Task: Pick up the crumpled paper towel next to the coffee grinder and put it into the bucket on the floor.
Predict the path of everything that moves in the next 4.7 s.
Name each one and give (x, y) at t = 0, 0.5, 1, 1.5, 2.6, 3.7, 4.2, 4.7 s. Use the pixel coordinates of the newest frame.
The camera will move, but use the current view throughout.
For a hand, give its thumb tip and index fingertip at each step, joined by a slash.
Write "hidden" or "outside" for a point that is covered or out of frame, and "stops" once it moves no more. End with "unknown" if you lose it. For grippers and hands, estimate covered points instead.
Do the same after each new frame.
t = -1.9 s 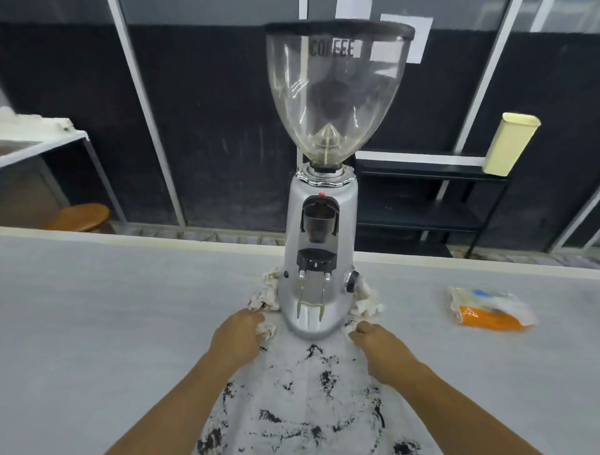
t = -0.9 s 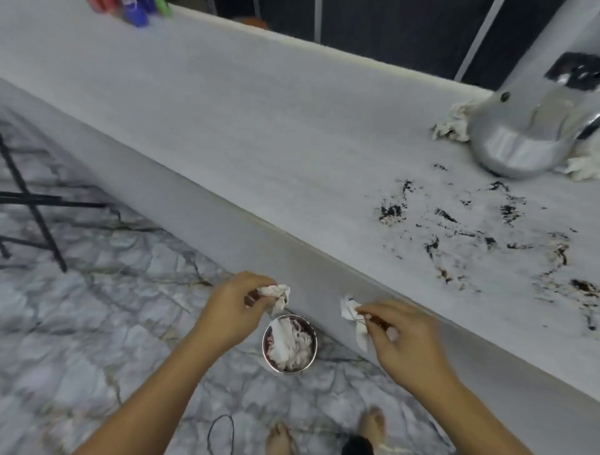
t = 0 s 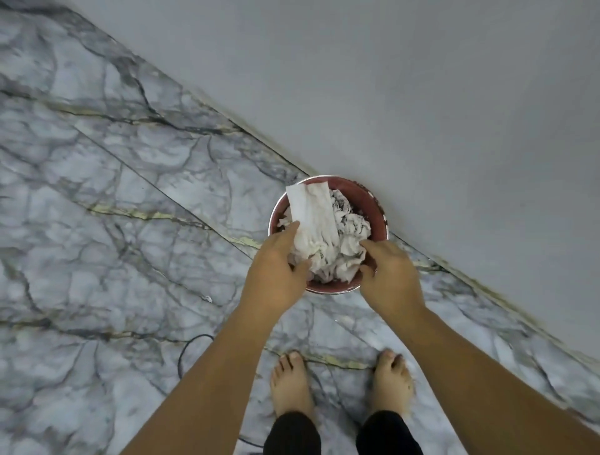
crumpled paper towel: hidden hidden hidden hidden hidden (580, 245) (356, 240) hidden

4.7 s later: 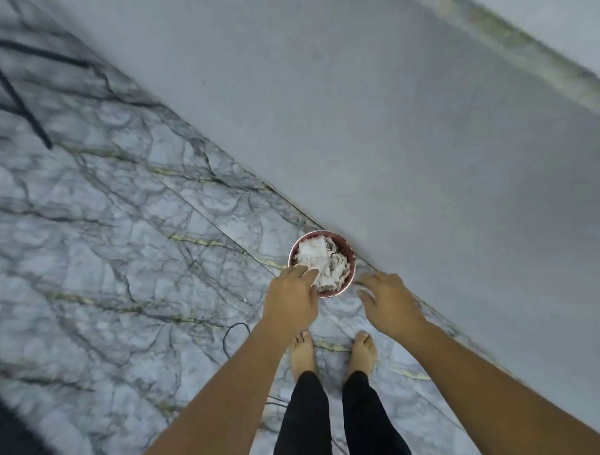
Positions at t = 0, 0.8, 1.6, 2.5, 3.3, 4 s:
crumpled paper towel: outside outside outside outside (289, 277) hidden
crumpled paper towel: outside outside outside outside (463, 317) (334, 268)

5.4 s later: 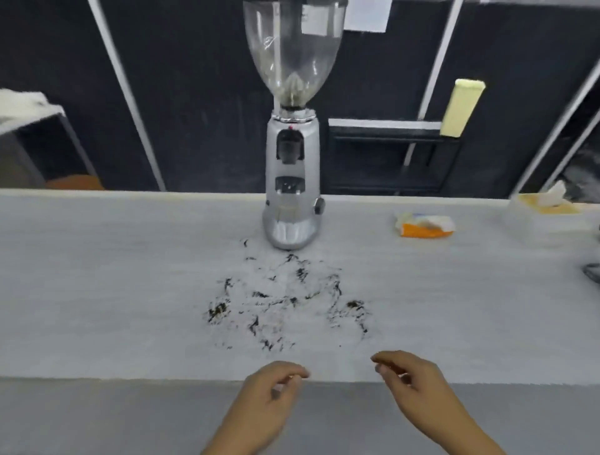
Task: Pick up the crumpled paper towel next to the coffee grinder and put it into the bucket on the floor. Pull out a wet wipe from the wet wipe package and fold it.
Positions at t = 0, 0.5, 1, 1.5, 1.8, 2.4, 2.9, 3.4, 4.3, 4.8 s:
white wet wipe: hidden hidden hidden (447, 167) (454, 191) (461, 239) (453, 251) (428, 265) (437, 270) (440, 271)
left hand: (298, 376)/(311, 377) (399, 261)/(410, 254) (423, 219)/(419, 207) (422, 225)/(417, 213) (414, 210)/(417, 194) (453, 249)/(450, 246) (428, 236)/(427, 250) (412, 255)/(417, 258) (417, 249)/(425, 244) (416, 269)/(420, 271)
right hand: (380, 369)/(370, 366) (457, 258)/(454, 242) (441, 223)/(437, 219) (466, 162)/(461, 162) (455, 192)/(456, 187) (443, 224)/(465, 232) (455, 250)/(448, 222) (437, 280)/(442, 283) (439, 254)/(438, 249) (464, 278)/(449, 274)

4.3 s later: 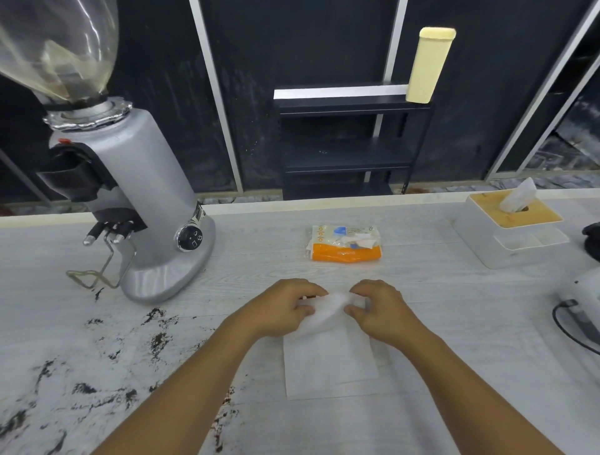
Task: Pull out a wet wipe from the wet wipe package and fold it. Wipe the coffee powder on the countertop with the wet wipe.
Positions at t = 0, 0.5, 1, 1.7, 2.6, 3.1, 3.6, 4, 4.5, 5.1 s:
white wet wipe: (329, 345) (330, 351) (326, 368) (328, 364) (298, 414) hidden hidden hidden hidden (288, 433)
left hand: (310, 306)/(326, 294) (296, 349)/(305, 347) (281, 386)/(292, 380) (316, 336)/(325, 316) outside outside outside outside outside outside
right hand: (346, 308)/(345, 298) (374, 349)/(355, 339) (375, 399)/(355, 369) (333, 370)/(335, 331) outside/(230, 418) outside outside outside outside (261, 441)/(281, 389)

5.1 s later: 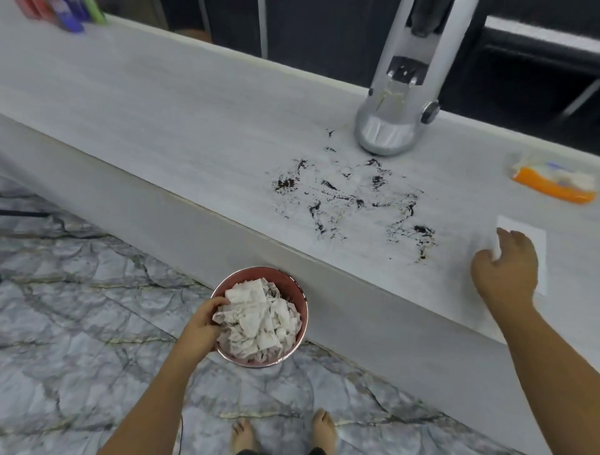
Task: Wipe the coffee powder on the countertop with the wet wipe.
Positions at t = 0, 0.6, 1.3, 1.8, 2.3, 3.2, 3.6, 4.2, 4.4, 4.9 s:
white wet wipe: (523, 253) (462, 231) (299, 229) (290, 236) (462, 231) (450, 208) hidden hidden hidden (289, 159)
dark coffee powder: (349, 200) (349, 200) (346, 188) (345, 188) (345, 188) (345, 188) (345, 188) (324, 182) (313, 180) (287, 180)
left hand: (217, 335)/(232, 305) (220, 329)/(238, 298) (219, 321)/(233, 291) (216, 320)/(233, 293) (215, 323)/(234, 293) (213, 311)/(233, 282) (212, 311)/(233, 281) (212, 310)/(231, 279) (210, 311)/(229, 279) (204, 305)/(228, 276)
right hand: (486, 254)/(497, 238) (440, 240)/(457, 226) (290, 255)/(299, 222) (297, 267)/(294, 233) (438, 240)/(454, 244) (443, 212)/(460, 200) (432, 209)/(447, 193) (365, 180)/(378, 165) (338, 175)/(349, 160) (296, 179)/(296, 159)

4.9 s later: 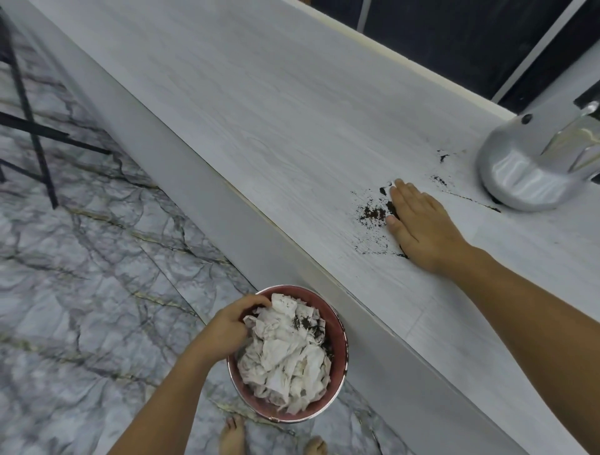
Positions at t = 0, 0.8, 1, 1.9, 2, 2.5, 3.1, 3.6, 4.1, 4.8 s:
white wet wipe: (394, 190) (317, 276) (319, 292) (509, 227) (480, 214) (383, 181) (305, 225) (338, 281) (463, 224) (444, 140)
red bucket: (287, 354) (289, 353) (289, 355) (273, 338) (271, 335) (255, 319) (262, 326) (267, 332) (255, 322) (237, 299)
dark coffee powder: (380, 214) (309, 323) (310, 322) (300, 308) (299, 309) (287, 301) (292, 304) (293, 305) (285, 296) (273, 289)
left hand: (237, 335)/(272, 308) (236, 335)/(270, 309) (233, 339)/(270, 314) (231, 314)/(260, 296) (230, 311)/(260, 293) (221, 285)/(258, 274) (222, 294)/(257, 281) (220, 313)/(256, 291) (212, 291)/(246, 279) (209, 259)/(248, 255)
right hand: (392, 216)/(395, 187) (324, 312)/(320, 264) (330, 321)/(322, 276) (487, 230)/(519, 224) (460, 217)/(490, 210) (381, 198)/(390, 175) (312, 251)/(310, 217) (336, 290)/(335, 253) (454, 228)/(475, 216) (432, 143)/(453, 143)

